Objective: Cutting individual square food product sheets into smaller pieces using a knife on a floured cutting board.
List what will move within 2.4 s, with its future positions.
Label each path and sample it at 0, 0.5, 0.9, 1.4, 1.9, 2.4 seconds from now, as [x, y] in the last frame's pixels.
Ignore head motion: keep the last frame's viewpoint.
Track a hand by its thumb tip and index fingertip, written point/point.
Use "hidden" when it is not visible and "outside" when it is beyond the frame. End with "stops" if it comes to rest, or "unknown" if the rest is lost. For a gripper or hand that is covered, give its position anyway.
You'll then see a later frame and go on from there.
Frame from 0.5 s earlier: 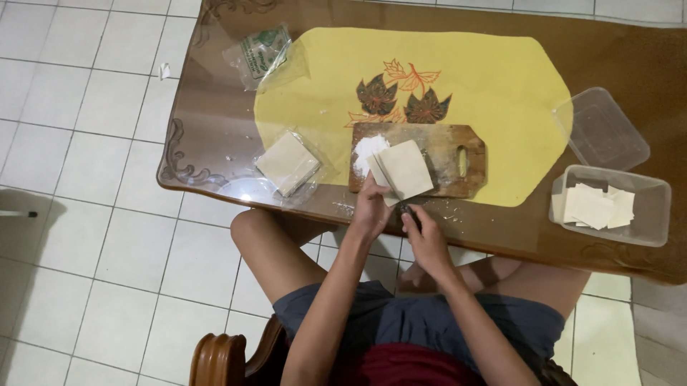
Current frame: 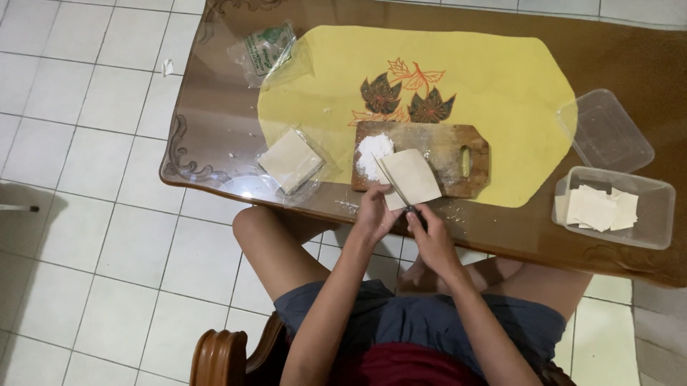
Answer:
stack of square dough sheets: [409, 178] [406, 170] [395, 171] [404, 181] [400, 180] [390, 175]
left hand: [392, 188]/[398, 170] [393, 179]/[409, 161] [381, 189]/[385, 168] [387, 184]/[400, 168] [388, 194]/[397, 174] [382, 192]/[390, 173]
right hand: [411, 213]/[405, 210] [418, 213]/[410, 214] [425, 213]/[417, 215] [418, 218]/[411, 218] [418, 215]/[412, 216] [414, 208]/[412, 207]

